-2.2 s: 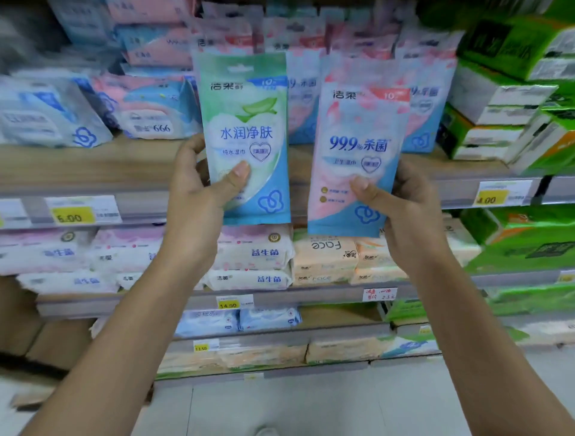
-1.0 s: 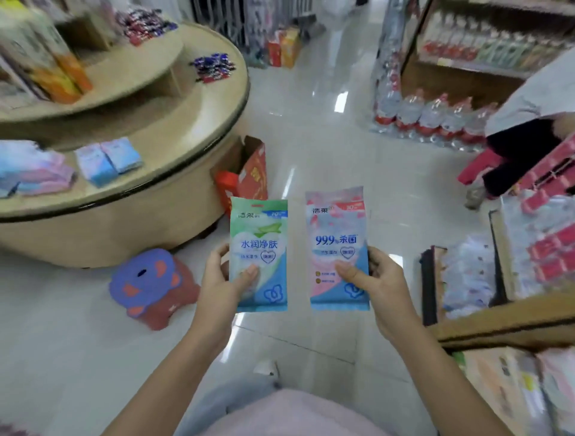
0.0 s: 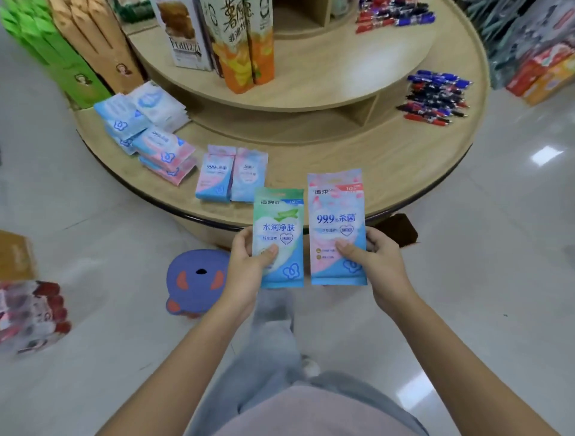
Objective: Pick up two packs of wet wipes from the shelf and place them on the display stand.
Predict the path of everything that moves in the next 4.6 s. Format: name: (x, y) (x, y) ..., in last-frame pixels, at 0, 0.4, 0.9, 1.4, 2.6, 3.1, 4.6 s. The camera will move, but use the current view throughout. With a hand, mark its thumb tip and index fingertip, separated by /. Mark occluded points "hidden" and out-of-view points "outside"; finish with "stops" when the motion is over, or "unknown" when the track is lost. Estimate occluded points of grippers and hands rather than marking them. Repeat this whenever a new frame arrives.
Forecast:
green and blue wet wipes pack: (279, 237) (285, 172) (291, 176) (295, 182) stops
pink and blue wet wipes pack: (337, 227) (319, 172) (314, 174) (316, 151) (226, 172) stops
left hand: (275, 241)/(261, 225) (282, 179)/(272, 170) (290, 189)/(283, 178) (286, 160)/(285, 158) (189, 166)/(192, 164) (306, 226)/(310, 230) outside
right hand: (336, 243)/(340, 231) (315, 177)/(313, 177) (312, 180)/(309, 178) (311, 156)/(313, 158) (242, 173)/(241, 175) (332, 263)/(331, 260) outside

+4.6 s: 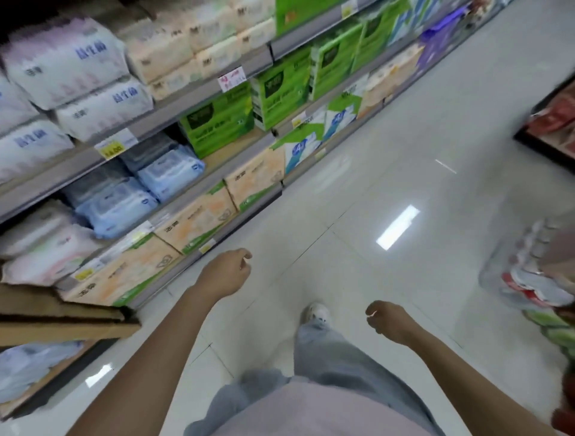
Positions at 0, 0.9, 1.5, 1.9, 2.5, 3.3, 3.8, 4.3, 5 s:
pink and blue wet wipes pack: hidden outside outside outside outside outside (235, 324) outside hidden
pink and blue wet wipes pack: hidden outside outside outside outside (103, 6) (177, 270) outside hidden
left hand: (252, 259)/(254, 253) outside outside outside outside (83, 9)/(31, 1) (246, 315)/(242, 369) outside unknown
right hand: (371, 313)/(368, 310) outside outside outside outside outside (196, 254)/(167, 271) outside unknown

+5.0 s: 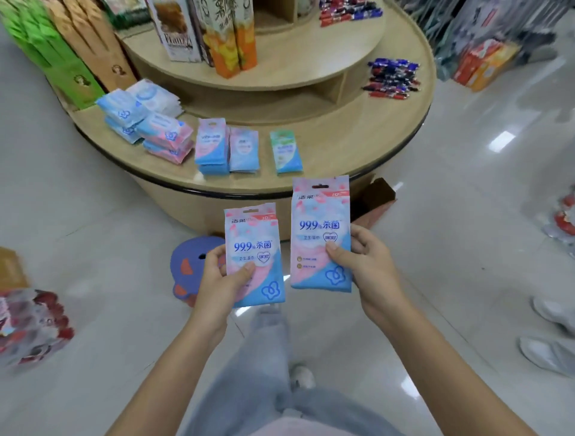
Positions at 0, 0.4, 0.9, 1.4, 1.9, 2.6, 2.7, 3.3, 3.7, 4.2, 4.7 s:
pink and blue wet wipes pack: (254, 255) (208, 138) (207, 136) hidden hidden hidden hidden hidden hidden hidden hidden
pink and blue wet wipes pack: (321, 235) (268, 141) (235, 130) (215, 144) (216, 148) (209, 151) (209, 151) (209, 151) hidden hidden hidden
left hand: (250, 256)/(233, 241) (206, 141)/(196, 133) (205, 141)/(197, 136) (192, 128)/(202, 132) (204, 129)/(204, 131) (220, 130)/(225, 126) (242, 147)/(249, 145) (296, 278)/(305, 281) outside outside unknown
right hand: (322, 239)/(328, 225) (266, 134)/(269, 126) (233, 117)/(237, 114) (211, 130)/(214, 127) (211, 137)/(218, 136) (259, 143)/(257, 141) (274, 159)/(271, 155) (286, 372)/(291, 364) outside outside unknown

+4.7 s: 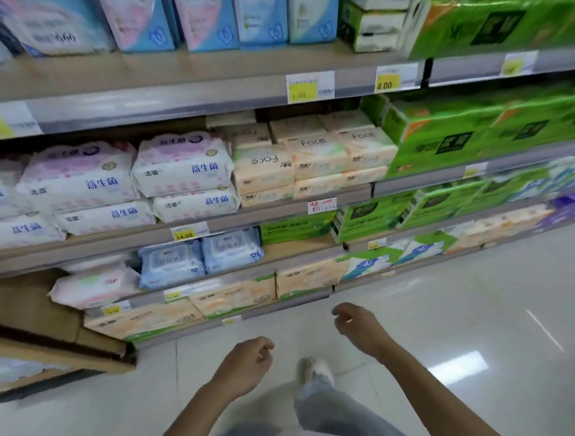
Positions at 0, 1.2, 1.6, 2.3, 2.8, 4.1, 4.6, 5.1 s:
green and blue wet wipes pack: (314, 20) outside outside outside (249, 7) (197, 120) (202, 405) outside
green and blue wet wipes pack: hidden hidden hidden outside outside (294, 75) (239, 309) outside
left hand: (271, 350)/(276, 342) (302, 17)/outside (296, 26)/(290, 7) outside (252, 14)/(241, 13) (213, 134)/(198, 130) (215, 400)/(198, 402) outside
right hand: (338, 320)/(332, 316) (307, 22)/(331, 7) (312, 13)/(332, 2) outside (299, 18)/(325, 3) (303, 96)/(292, 82) (244, 312)/(234, 303) outside

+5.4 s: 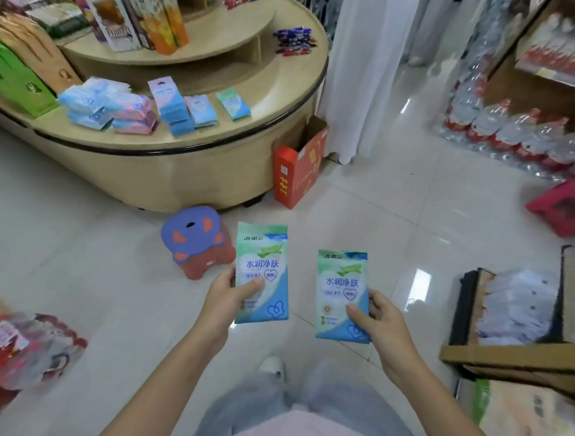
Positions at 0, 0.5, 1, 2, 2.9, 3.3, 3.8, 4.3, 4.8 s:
green and blue wet wipes pack: (262, 272) (257, 156) (231, 112) (227, 101) hidden hidden hidden hidden hidden
green and blue wet wipes pack: (342, 296) (314, 162) (257, 91) (244, 93) (231, 95) (231, 98) (231, 99) (231, 99) hidden
left hand: (262, 281)/(260, 272) (259, 156)/(254, 156) (231, 114)/(229, 116) (229, 104)/(225, 107) (233, 100)/(223, 100) (234, 102)/(226, 102) (234, 98)/(237, 102) (272, 138)/(275, 144) (329, 238)/(330, 245)
right hand: (346, 306)/(347, 295) (317, 160)/(315, 156) (261, 91)/(258, 90) (244, 88)/(244, 94) (233, 94)/(234, 93) (235, 99)/(236, 98) (269, 98)/(269, 102) (295, 187)/(295, 190) (301, 320)/(303, 321)

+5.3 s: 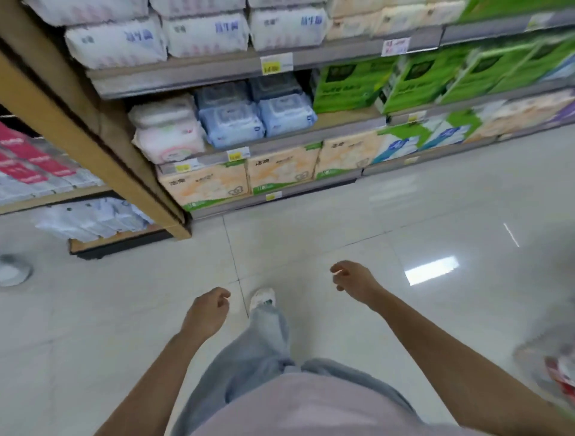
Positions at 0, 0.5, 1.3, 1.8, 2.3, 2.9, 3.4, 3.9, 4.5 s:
left hand: (229, 294)/(233, 290) (310, 156)/(312, 158) outside outside outside outside outside outside outside
right hand: (341, 278)/(335, 273) (401, 227)/(395, 228) outside outside outside outside outside outside outside

